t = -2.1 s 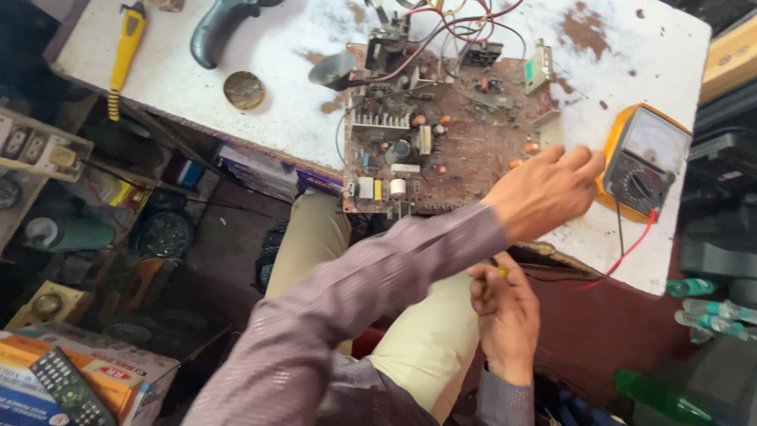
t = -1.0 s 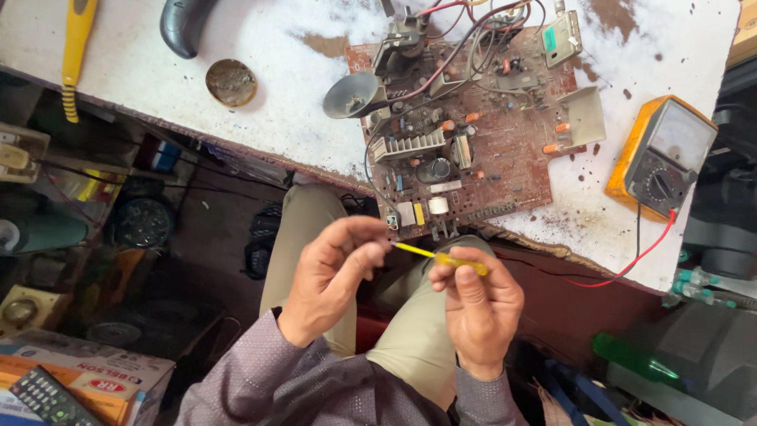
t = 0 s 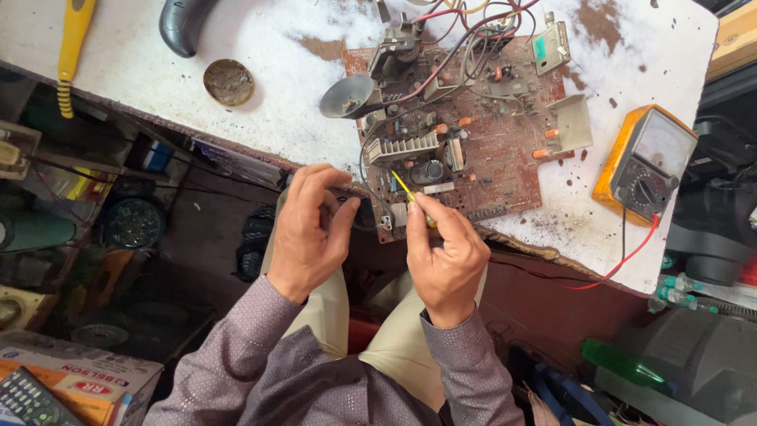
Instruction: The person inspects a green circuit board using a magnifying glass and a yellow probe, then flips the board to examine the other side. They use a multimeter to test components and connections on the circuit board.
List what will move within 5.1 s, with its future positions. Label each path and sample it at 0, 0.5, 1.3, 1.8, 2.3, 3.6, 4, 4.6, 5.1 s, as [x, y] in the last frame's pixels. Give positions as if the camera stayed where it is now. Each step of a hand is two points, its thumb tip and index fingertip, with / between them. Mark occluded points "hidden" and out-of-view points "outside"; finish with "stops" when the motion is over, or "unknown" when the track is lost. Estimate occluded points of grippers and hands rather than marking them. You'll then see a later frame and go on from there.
large green and brown circuit board: [457, 133] [457, 133] [457, 133] [457, 133] [469, 140] [455, 135] [450, 131] [512, 110] [476, 40]
small yellow screwdriver: [415, 201] [415, 201] [454, 215] [433, 212] [432, 221] [428, 203] [609, 194] [748, 84] hidden
left hand: [353, 201]/[343, 180] [365, 188]/[370, 136] [354, 192]/[352, 165] [374, 232]/[366, 212] [395, 249]/[389, 228] [380, 230]/[372, 215] [390, 255]/[381, 205] [413, 239]/[409, 195] [434, 235]/[435, 209]
right hand: [415, 206]/[422, 193] [416, 210]/[421, 197] [458, 226]/[467, 211] [431, 222]/[440, 213] [422, 237]/[432, 219] [428, 228]/[437, 211] [665, 158]/[633, 169] [689, 86]/[675, 95] outside

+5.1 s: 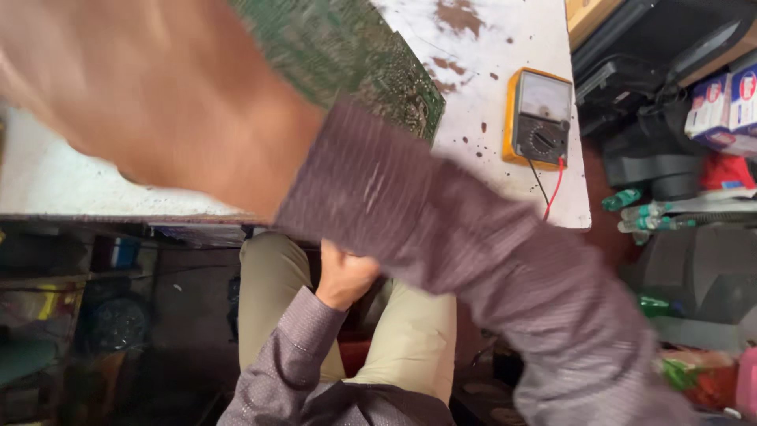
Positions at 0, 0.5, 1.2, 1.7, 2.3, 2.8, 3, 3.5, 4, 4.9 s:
large green and brown circuit board: [343, 65] [300, 116] [299, 115] [299, 113] [301, 113] [298, 114] [300, 114] [302, 128] [356, 105] [577, 164]
small yellow screwdriver: hidden hidden hidden hidden hidden hidden hidden hidden [368, 235] [615, 291]
left hand: [394, 240]/[388, 216] [379, 248]/[365, 237] [376, 252]/[365, 247] [374, 251]/[360, 233] [378, 250]/[368, 233] [377, 248]/[368, 235] [379, 249]/[368, 233] [390, 243]/[375, 218] [354, 247]/[362, 215] [467, 273]/[480, 234]
right hand: [21, 62]/[52, 67] [219, 259]/[228, 253] [224, 260]/[236, 253] [221, 256]/[235, 250] [219, 252]/[232, 244] [226, 246]/[233, 240] [224, 246]/[232, 240] [244, 240]/[242, 224] [347, 226]/[358, 189] [683, 268]/[685, 277]

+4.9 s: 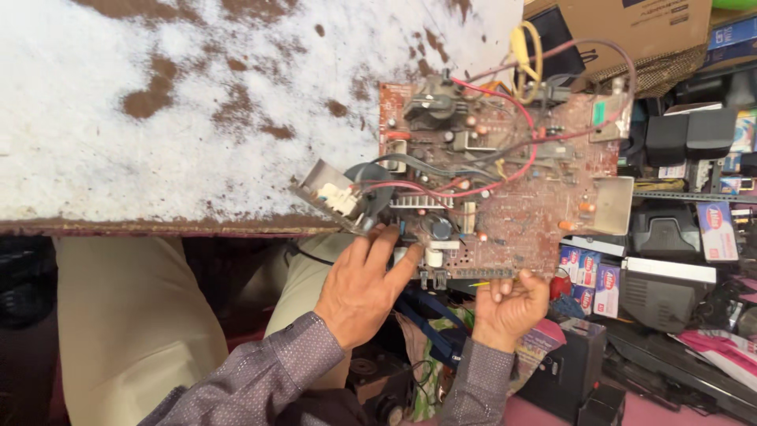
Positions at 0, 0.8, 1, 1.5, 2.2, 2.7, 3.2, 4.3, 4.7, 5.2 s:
large green and brown circuit board: [499, 183] [516, 183] [516, 184] [533, 192] [540, 191] [536, 165] [356, 118] [335, 135] stops
small yellow screwdriver: [483, 284] [499, 295] [500, 297] [513, 310] [529, 315] [550, 321] hidden hidden hidden [448, 338]
red multimeter probe: hidden hidden hidden hidden hidden hidden hidden [368, 276] [372, 306] [431, 347]
black multimeter probe: hidden hidden hidden hidden hidden hidden hidden [363, 284] [356, 302] [356, 342]
left hand: [394, 277]/[417, 242] [408, 285]/[422, 250] [415, 285]/[402, 227] [377, 171]/[392, 110] [377, 272]/[393, 201] [427, 262]/[398, 165] [217, 248]/[240, 236] [335, 332]/[324, 314] [366, 346]/[358, 317] [362, 350]/[360, 328]
right hand: [531, 273]/[531, 280] [550, 286]/[550, 297] [548, 288]/[552, 297] [558, 307]/[577, 288] [556, 299]/[570, 285] [528, 293]/[546, 249] [236, 254]/[237, 203] [355, 261]/[361, 271] [368, 291]/[362, 299] [437, 336]/[418, 328]

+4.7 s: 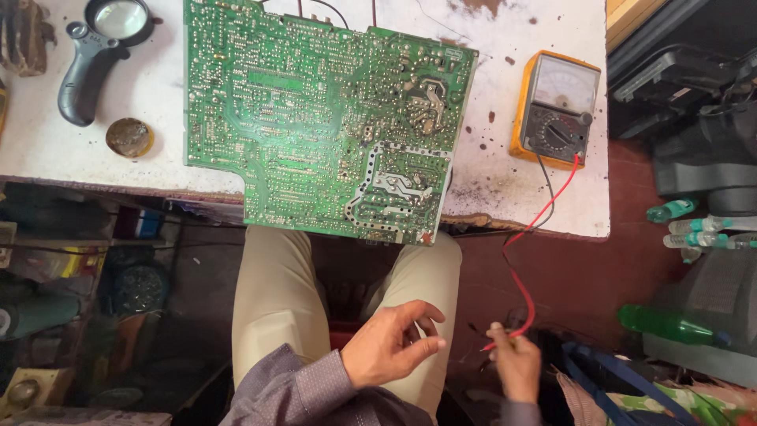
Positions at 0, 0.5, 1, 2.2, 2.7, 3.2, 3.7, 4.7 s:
small yellow screwdriver: hidden [548, 361] hidden [461, 222] [460, 221] [445, 218] [441, 215] hidden
red multimeter probe: [502, 341] [523, 367] [536, 394] [445, 191] [446, 193] [429, 192] [422, 191] [528, 293]
black multimeter probe: [483, 333] [428, 340] [317, 252] [368, 186] [368, 186] [350, 188] [353, 185] [403, 290]
left hand: [440, 348]/[439, 321] [432, 349]/[431, 325] [333, 245]/[343, 202] [387, 185]/[383, 172] [387, 184]/[383, 171] [374, 183]/[373, 170] [372, 181]/[370, 170] [423, 283]/[422, 266]
right hand: [495, 321]/[491, 331] [532, 356]/[507, 342] outside [447, 190]/[446, 185] [445, 189]/[444, 184] [430, 187]/[430, 182] [426, 185]/[424, 182] [515, 286]/[513, 280]

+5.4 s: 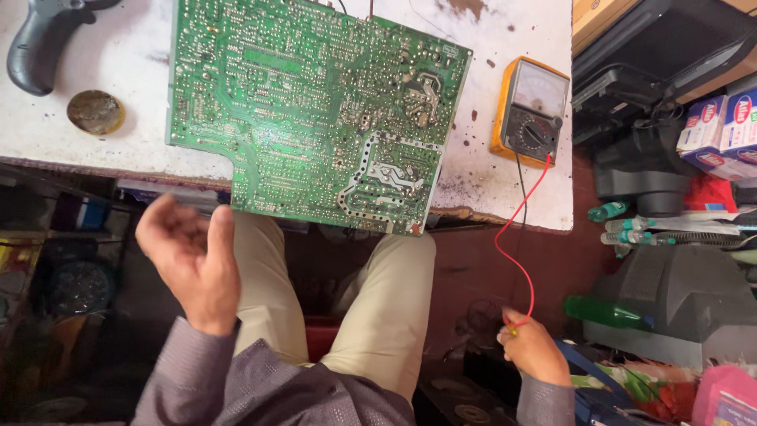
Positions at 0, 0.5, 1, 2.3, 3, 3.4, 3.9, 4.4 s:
large green and brown circuit board: [317, 118] [341, 101] [428, 96] [380, 127] [381, 128] [374, 126] stops
small yellow screwdriver: [513, 330] [464, 271] hidden [366, 217] [350, 205] [346, 197] [353, 201] [351, 202]
red multimeter probe: [517, 325] [415, 254] hidden hidden hidden hidden hidden hidden
left hand: [228, 215]/[191, 204] [285, 166]/[254, 107] [496, 188]/[504, 113] [300, 205]/[293, 184] [314, 175]/[312, 175] [275, 180]/[279, 153] [282, 196]/[283, 163] [286, 199]/[290, 170]
right hand: [496, 331]/[494, 313] [441, 263]/[467, 224] [335, 233]/[324, 225] [370, 231]/[376, 209] [351, 217]/[355, 196] [345, 212]/[347, 192] [352, 211]/[360, 201] [351, 214]/[357, 200]

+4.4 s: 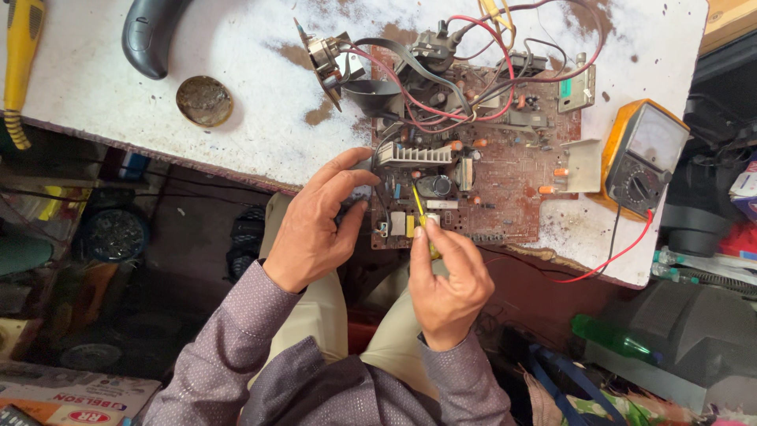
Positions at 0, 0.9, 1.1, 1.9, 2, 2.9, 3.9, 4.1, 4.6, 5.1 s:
small yellow screwdriver: [423, 220] [443, 230] [447, 243] [426, 266] [419, 257] [432, 250] [425, 240] [425, 230] [424, 220] [423, 217]
left hand: [359, 206]/[371, 180] [364, 212]/[364, 177] [402, 246]/[396, 209] [406, 281]/[409, 211] [410, 277]/[413, 207] [418, 287]/[426, 211] [409, 291]/[420, 207] [412, 288]/[416, 204] [405, 285]/[413, 205] [408, 280]/[413, 201]
right hand: [421, 232]/[431, 220] [446, 238]/[456, 229] [451, 252]/[460, 242] [417, 275]/[424, 257] [411, 271]/[417, 251] [423, 257]/[429, 234] [419, 256]/[419, 227] [423, 252]/[418, 230] [413, 275]/[405, 240] [414, 262]/[409, 238]

